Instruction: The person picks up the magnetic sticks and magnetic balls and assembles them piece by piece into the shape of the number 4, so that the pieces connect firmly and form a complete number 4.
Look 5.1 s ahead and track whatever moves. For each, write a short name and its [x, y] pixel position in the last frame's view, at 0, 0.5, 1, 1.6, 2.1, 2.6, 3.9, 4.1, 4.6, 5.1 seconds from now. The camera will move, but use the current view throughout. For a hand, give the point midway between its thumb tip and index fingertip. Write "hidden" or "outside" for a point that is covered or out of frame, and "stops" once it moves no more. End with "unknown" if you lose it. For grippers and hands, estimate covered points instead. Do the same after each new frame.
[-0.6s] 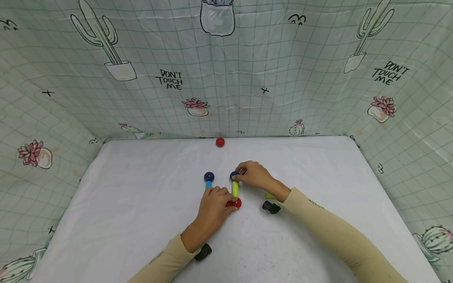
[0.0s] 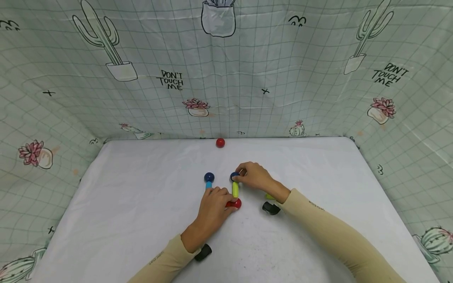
yellow-green magnetic stick: [270, 197] [270, 197] [270, 197] [274, 195] [267, 201] [254, 215] [238, 217] stops
right hand: [237, 176] [239, 176] [261, 181] [273, 195] [267, 202] [252, 212] [241, 214] [241, 214] [240, 214] [252, 190]

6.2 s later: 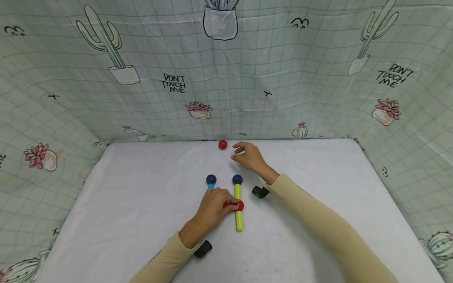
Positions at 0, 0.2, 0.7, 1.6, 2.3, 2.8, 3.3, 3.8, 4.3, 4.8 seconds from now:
red magnetic ball: [223, 145] [223, 145] [223, 145] [221, 146] [229, 156] [242, 171] [253, 202] [250, 229] [247, 238] [245, 238]
right hand: [234, 152] [231, 148] [228, 145] [222, 147] [231, 156] [242, 171] [254, 201] [250, 226] [247, 235] [245, 236]

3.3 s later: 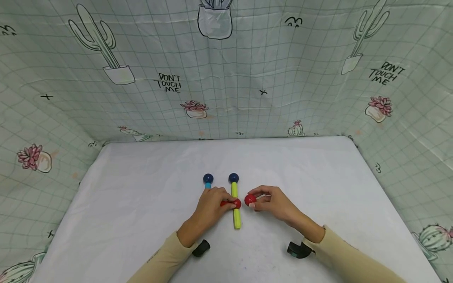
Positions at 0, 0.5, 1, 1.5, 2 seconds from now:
red magnetic ball: [250, 200] [247, 226] [244, 235] [242, 235] [238, 234]
right hand: [251, 199] [247, 224] [244, 233] stops

